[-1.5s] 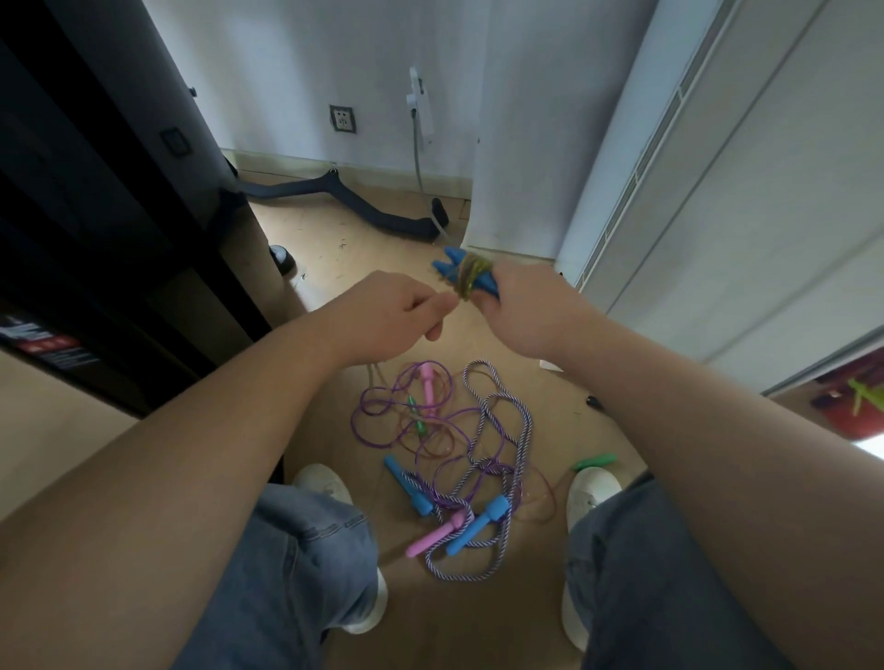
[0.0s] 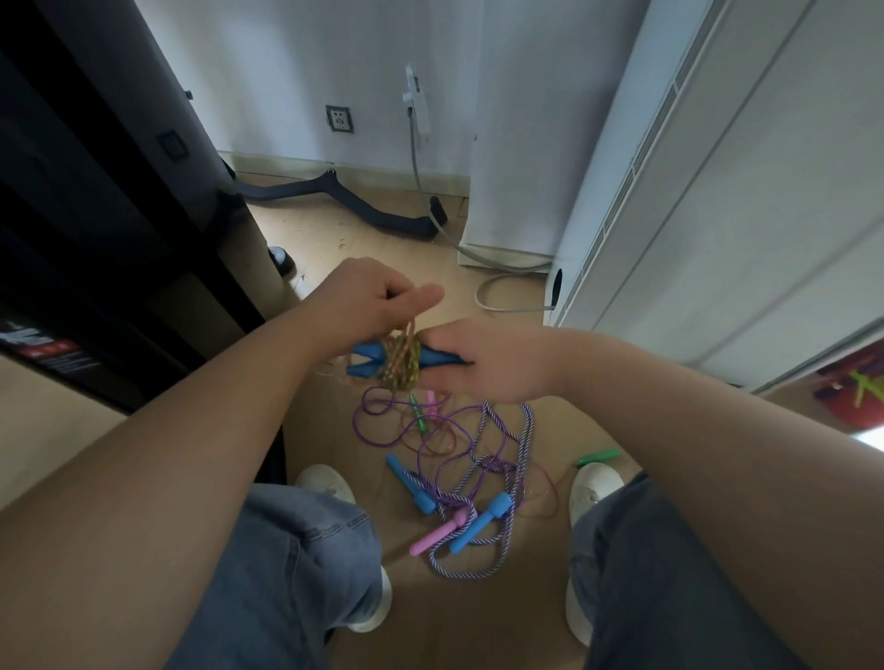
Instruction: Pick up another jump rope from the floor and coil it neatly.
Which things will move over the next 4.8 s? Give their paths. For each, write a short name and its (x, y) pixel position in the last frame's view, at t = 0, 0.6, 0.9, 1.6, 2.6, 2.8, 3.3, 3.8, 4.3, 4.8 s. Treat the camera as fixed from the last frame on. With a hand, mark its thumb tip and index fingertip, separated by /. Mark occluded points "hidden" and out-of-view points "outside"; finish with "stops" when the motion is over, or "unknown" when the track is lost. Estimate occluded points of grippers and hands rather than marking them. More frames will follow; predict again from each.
yellow jump rope with blue handles: (402, 358) (449, 282) (431, 322) (429, 315) (458, 284) (454, 289) (447, 293) (438, 283) (434, 283) (450, 304)
left hand: (445, 286)/(389, 325) (445, 303)/(432, 330) (436, 276)/(423, 285) (427, 266)/(413, 283) (424, 260)/(432, 248) (429, 281)/(436, 265) (426, 284)/(426, 275) (422, 279)/(424, 281) (409, 265)/(398, 252) (418, 302)/(431, 289)
right hand: (413, 372)/(425, 375) (455, 292)/(467, 293) (445, 335)/(456, 333) (438, 329)/(442, 306) (470, 312)/(448, 258) (473, 316)/(446, 256) (469, 323)/(437, 255) (470, 318)/(434, 245) (461, 307)/(424, 241) (442, 345)/(434, 287)

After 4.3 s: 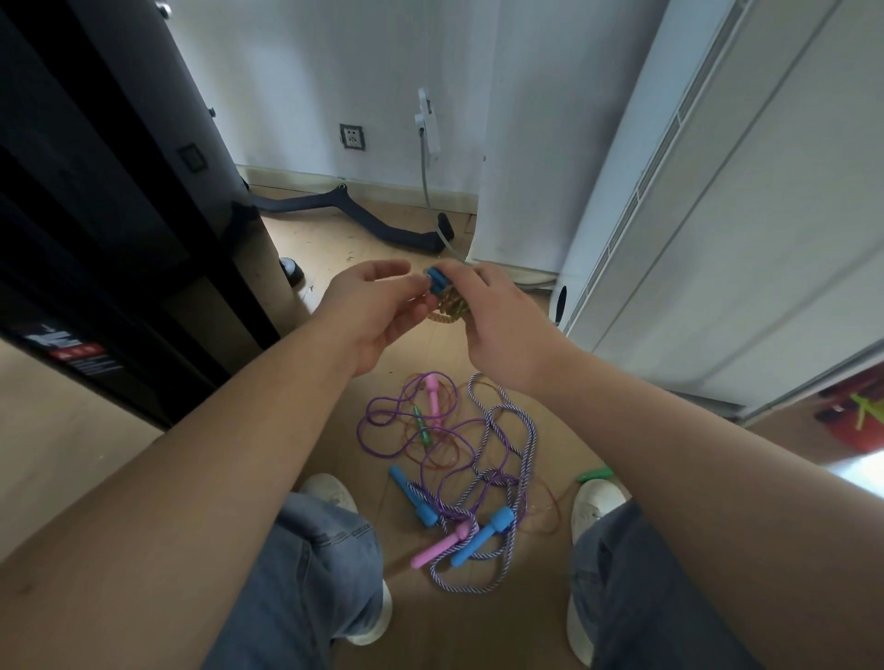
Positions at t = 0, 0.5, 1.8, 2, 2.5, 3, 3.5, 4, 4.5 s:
yellow jump rope with blue handles: (446, 297) (461, 318) (461, 340) (448, 341) (462, 379) (495, 396) (495, 431) (574, 432) (572, 392)
left hand: (424, 279)/(412, 267) (432, 314)/(444, 302) (446, 308)/(458, 299) (429, 310)/(437, 291) (450, 331)/(445, 335) (475, 342)/(482, 319) (510, 379)/(505, 337) (613, 373)/(617, 367) (570, 325)/(571, 312)
right hand: (471, 321)/(438, 257) (453, 356)/(446, 301) (441, 364)/(452, 336) (411, 366)/(451, 356) (439, 402)/(469, 395) (485, 345)/(478, 352) (514, 335)/(518, 343) (611, 308)/(612, 309) (575, 298)/(588, 305)

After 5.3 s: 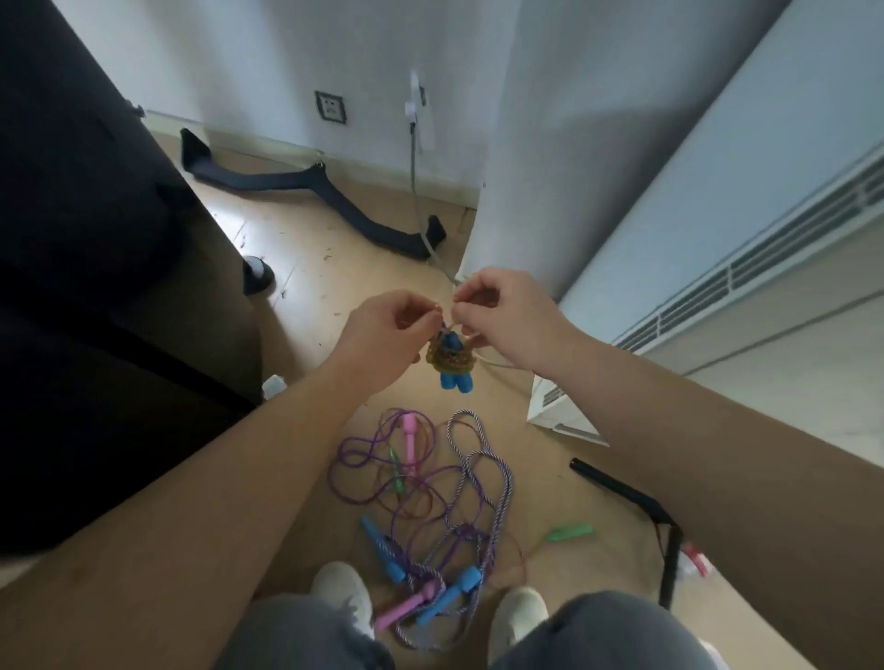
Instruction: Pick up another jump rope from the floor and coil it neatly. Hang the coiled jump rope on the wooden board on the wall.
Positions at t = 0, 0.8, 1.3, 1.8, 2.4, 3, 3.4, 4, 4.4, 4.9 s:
yellow jump rope with blue handles: (450, 356) hidden hidden hidden outside outside hidden hidden hidden hidden

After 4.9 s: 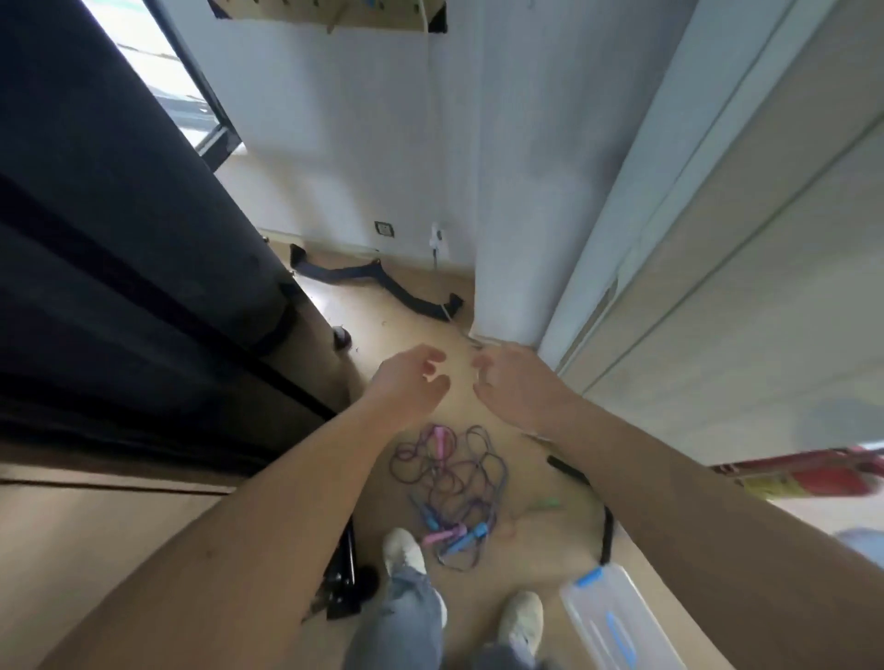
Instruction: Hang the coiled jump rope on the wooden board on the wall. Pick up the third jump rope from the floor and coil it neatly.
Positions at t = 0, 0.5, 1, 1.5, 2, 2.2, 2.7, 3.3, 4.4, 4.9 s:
orange jump rope with green handles: (470, 486) (470, 486) (470, 486) (470, 486) (461, 487) (458, 492) (460, 530) (450, 580) (456, 587) (462, 543)
left hand: (447, 372)/(445, 348) (448, 472)/(448, 467) (456, 484)/(453, 488) (471, 491)/(470, 493) (470, 497)/(473, 495) (471, 497)/(470, 497) (477, 476)/(476, 480) (470, 501)/(476, 505) (451, 523)/(454, 517) (465, 498)/(470, 475)
right hand: (472, 381)/(470, 365) (482, 472)/(482, 465) (486, 497)/(486, 499) (495, 501)/(496, 506) (496, 508)/(495, 508) (486, 500)/(495, 503) (488, 489)/(490, 486) (472, 518)/(473, 524) (484, 525)/(488, 524) (464, 482)/(463, 493)

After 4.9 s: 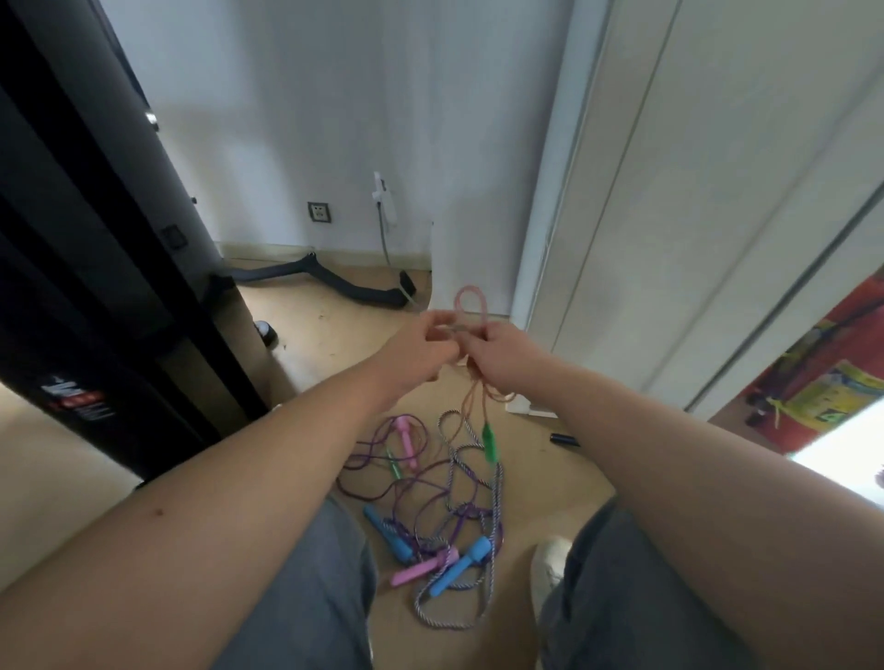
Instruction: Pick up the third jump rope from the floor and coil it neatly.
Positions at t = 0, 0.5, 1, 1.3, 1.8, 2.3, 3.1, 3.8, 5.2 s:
orange jump rope with green handles: (474, 373) (505, 323) (487, 337) (491, 334) (503, 334) (510, 336) (515, 341) (521, 348) (504, 350)
left hand: (463, 351)/(466, 318) (490, 353)/(498, 367) (479, 335)/(490, 338) (470, 336)/(477, 327) (483, 347)/(492, 356) (488, 351)/(494, 362) (491, 357)/(496, 369) (491, 357)/(500, 370) (485, 358)/(487, 373)
right hand: (457, 333)/(456, 359) (501, 294)/(497, 312) (485, 342)/(482, 312) (491, 332)/(483, 343) (521, 324)/(510, 326) (520, 326)/(523, 343) (505, 348)/(501, 371) (511, 355)/(499, 345) (498, 361)/(495, 338)

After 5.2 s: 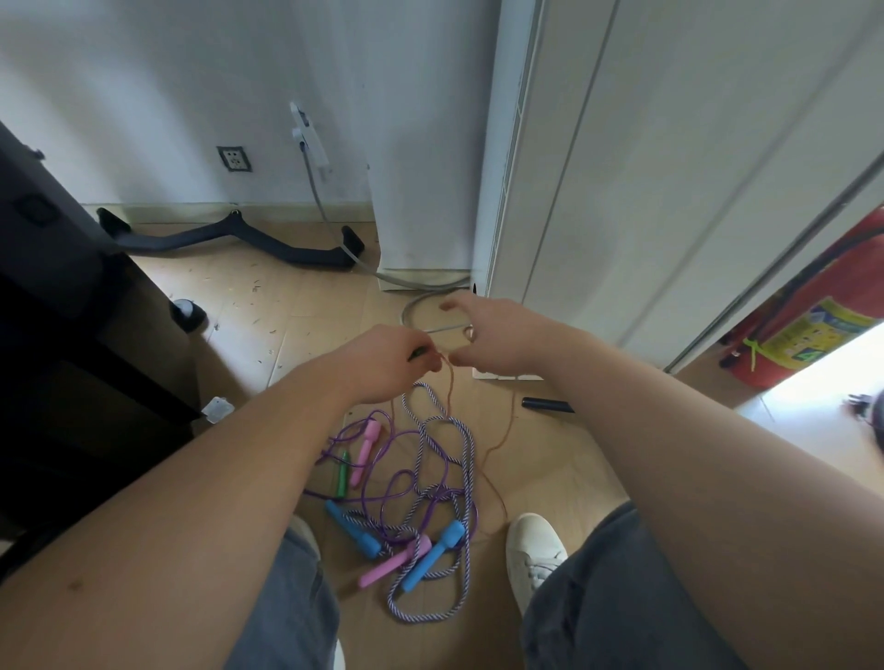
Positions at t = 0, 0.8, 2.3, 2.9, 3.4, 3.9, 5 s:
orange jump rope with green handles: (445, 366) (437, 373) (426, 367) (419, 364) (427, 347) (422, 320) (420, 300)
left hand: (433, 349)/(438, 366) (430, 366)/(419, 380) (422, 355)/(408, 372) (428, 344)/(419, 366) (423, 293)/(435, 305) (400, 265)/(416, 282) (411, 309)/(424, 320)
right hand: (449, 351)/(446, 319) (448, 380)/(457, 380) (464, 372)/(480, 375) (468, 318)/(498, 344) (412, 347)/(412, 354) (406, 323)/(398, 339) (416, 317)/(408, 333)

